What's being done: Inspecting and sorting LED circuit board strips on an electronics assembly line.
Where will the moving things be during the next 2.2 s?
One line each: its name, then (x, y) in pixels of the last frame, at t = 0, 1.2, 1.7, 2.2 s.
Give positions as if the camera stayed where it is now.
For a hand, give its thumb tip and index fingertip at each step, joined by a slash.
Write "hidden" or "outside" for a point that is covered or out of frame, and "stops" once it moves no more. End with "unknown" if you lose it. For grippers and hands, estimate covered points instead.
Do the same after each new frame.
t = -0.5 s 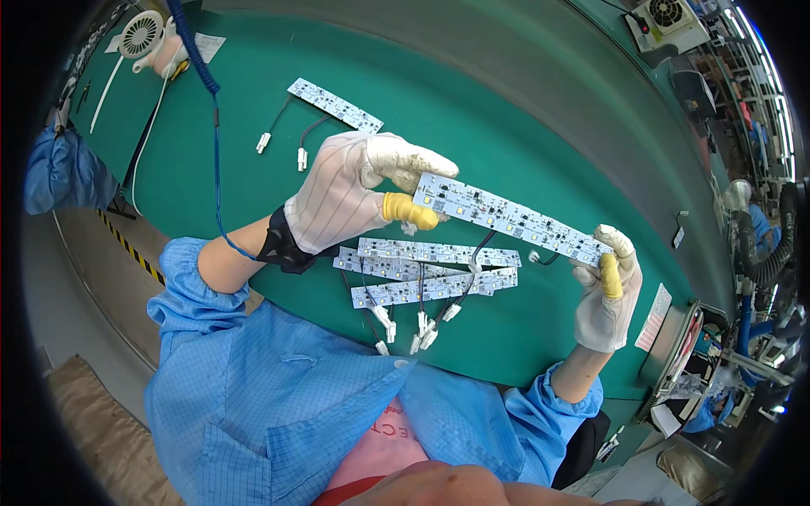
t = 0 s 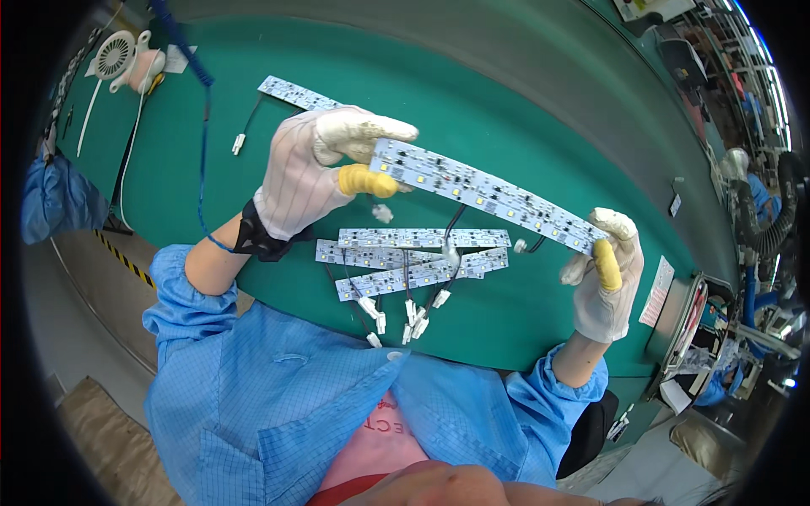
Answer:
white LED circuit board strip with wires: (491, 188) (499, 192) (488, 191) (653, 173)
white LED circuit board strip with wires: (486, 200) (494, 201) (482, 204) (375, 192)
left hand: (395, 202)/(396, 135) (370, 132)/(377, 100) (353, 147)/(360, 99) (299, 213)/(310, 165)
right hand: (607, 240)/(594, 213) (588, 275)/(577, 226) (599, 264)/(581, 220) (663, 182)/(670, 171)

